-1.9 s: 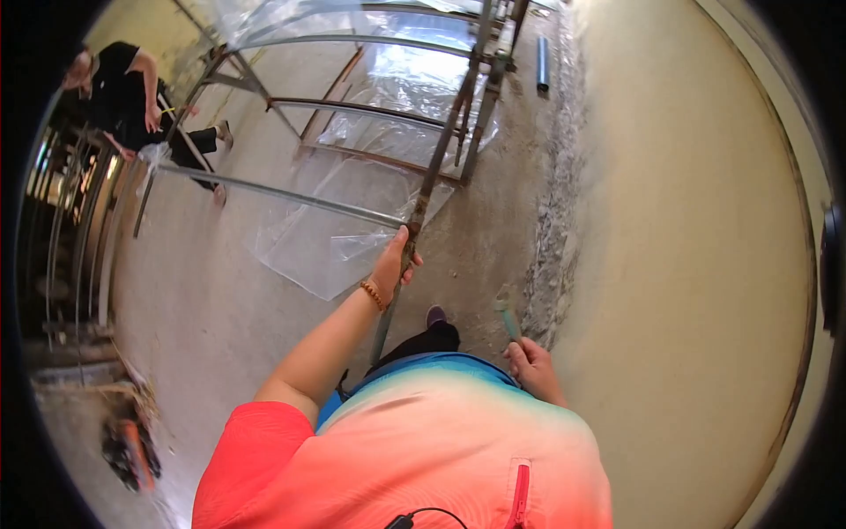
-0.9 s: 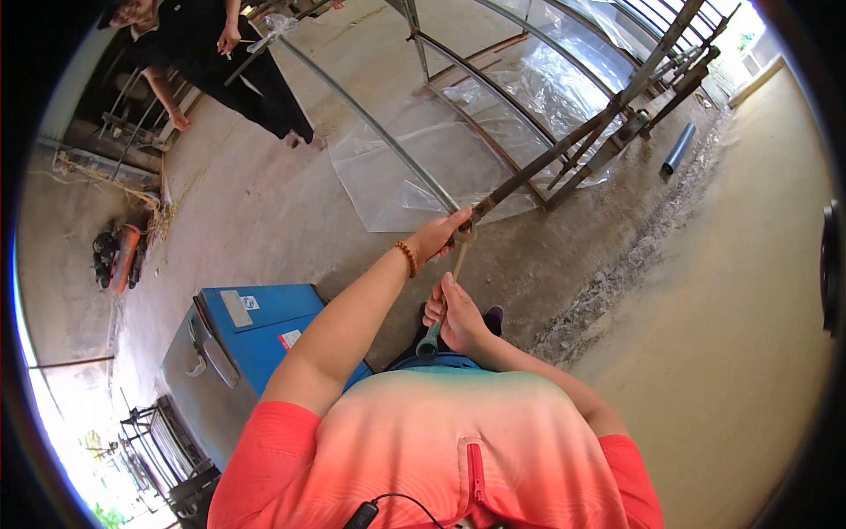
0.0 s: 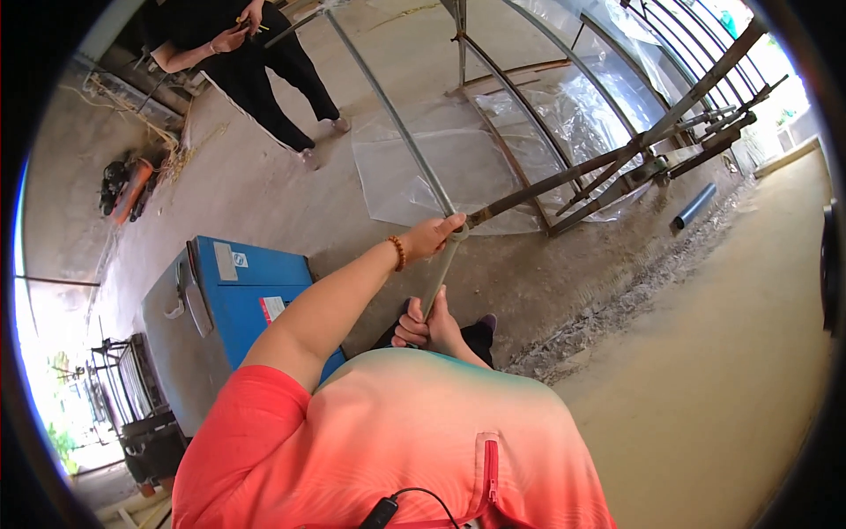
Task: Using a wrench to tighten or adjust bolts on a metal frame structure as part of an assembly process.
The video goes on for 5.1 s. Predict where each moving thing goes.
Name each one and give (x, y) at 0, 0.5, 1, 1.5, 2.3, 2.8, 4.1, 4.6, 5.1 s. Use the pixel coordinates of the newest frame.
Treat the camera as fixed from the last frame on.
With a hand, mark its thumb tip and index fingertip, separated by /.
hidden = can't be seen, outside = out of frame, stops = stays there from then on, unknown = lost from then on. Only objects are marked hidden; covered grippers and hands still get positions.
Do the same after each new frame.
steel combination wrench: (434, 291) (458, 296) (510, 269) (527, 212) (415, 196) (468, 177) (445, 231) stops
left hand: (461, 213)/(449, 245) (453, 220)/(447, 244) (456, 210)/(446, 239) (467, 231)/(453, 256) (473, 254)/(448, 254) (477, 236)/(460, 239) (463, 235)/(473, 239) (468, 237)/(472, 240) (469, 240)/(466, 242)
right hand: (441, 285)/(422, 318) (465, 295)/(454, 329) (513, 285)/(514, 300) (538, 226)/(549, 228) (430, 192)/(423, 191) (478, 193)/(502, 187) (470, 235)/(480, 221) stops

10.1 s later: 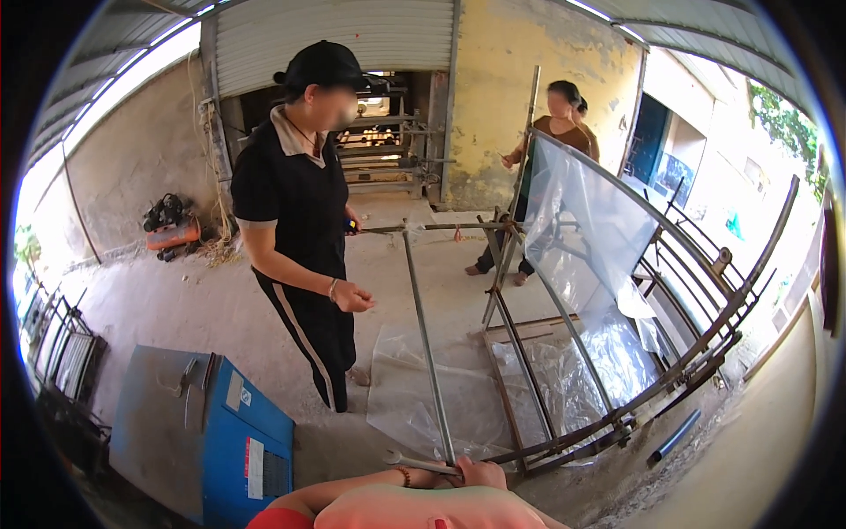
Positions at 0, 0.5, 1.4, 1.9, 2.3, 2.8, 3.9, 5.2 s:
steel combination wrench: (435, 467) (436, 467) (436, 467) (434, 467) (438, 469) (438, 468) (441, 470) (463, 463)
right hand: (449, 477)/(464, 469) (451, 477)/(465, 469) (449, 477)/(465, 469) (452, 477)/(465, 469) (453, 475)/(458, 468) (452, 477)/(465, 469) (457, 480)/(464, 467) (488, 474)/(484, 463)

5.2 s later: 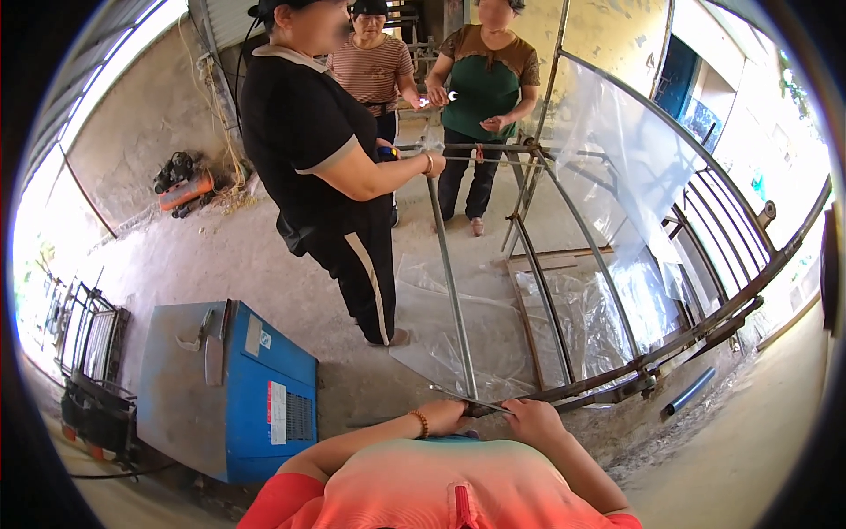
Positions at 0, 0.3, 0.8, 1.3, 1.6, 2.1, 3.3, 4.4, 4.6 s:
steel combination wrench: (484, 405) (484, 407) (458, 396) (470, 383) (434, 391) (473, 392) stops
right hand: (510, 417)/(506, 405) (502, 416)/(498, 405) (461, 400)/(458, 393) (472, 400)/(472, 394) (464, 405)/(459, 394) (476, 403)/(477, 396) (486, 412)/(489, 403) stops

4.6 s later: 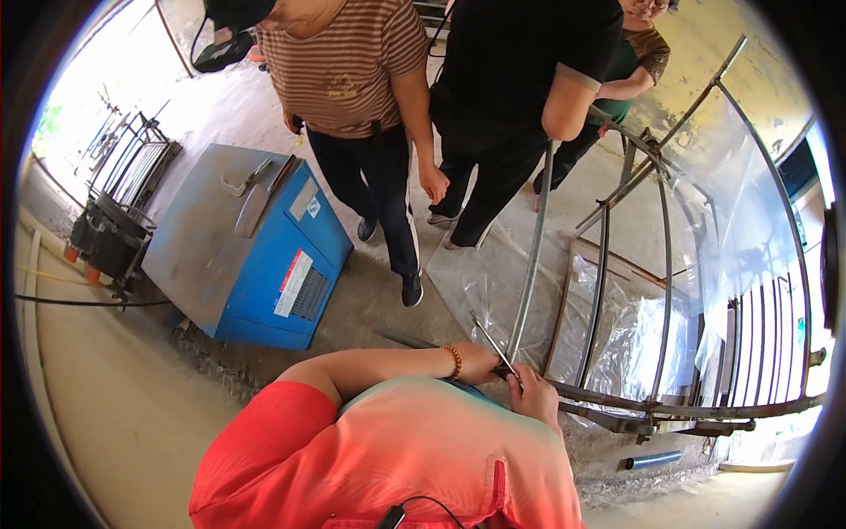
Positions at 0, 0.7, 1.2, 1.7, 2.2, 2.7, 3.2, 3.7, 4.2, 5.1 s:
steel combination wrench: (501, 354) (499, 359) (491, 359) (492, 353) (486, 355) (491, 372) (494, 353) (532, 390) (531, 405) (560, 416)
left hand: (494, 381)/(492, 372) (490, 382)/(488, 370) (478, 377)/(476, 367) (478, 374)/(477, 363) (481, 381)/(478, 369) (480, 383)/(477, 373) (480, 372)/(477, 362) (479, 381)/(472, 367) (482, 382)/(473, 366) (475, 377)/(466, 363)
right hand: (511, 378)/(517, 367) (506, 377)/(512, 370) (494, 375)/(502, 372) (496, 372)/(500, 367) (492, 379)/(498, 372) (492, 382)/(498, 374) (496, 372)/(502, 370) (550, 409)/(546, 399) (538, 409)/(539, 392) (581, 455)/(578, 428)

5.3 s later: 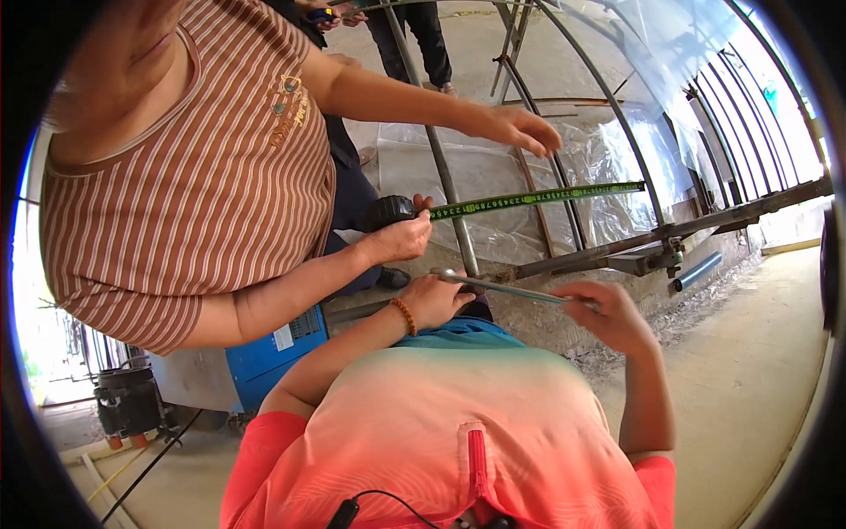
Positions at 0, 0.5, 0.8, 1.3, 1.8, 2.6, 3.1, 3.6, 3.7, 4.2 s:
steel combination wrench: (516, 291) (481, 273) (478, 272) (473, 276) stops
right hand: (565, 310)/(556, 293) (501, 285)/(501, 276) (501, 284)/(501, 276) (490, 293)/(496, 287) stops

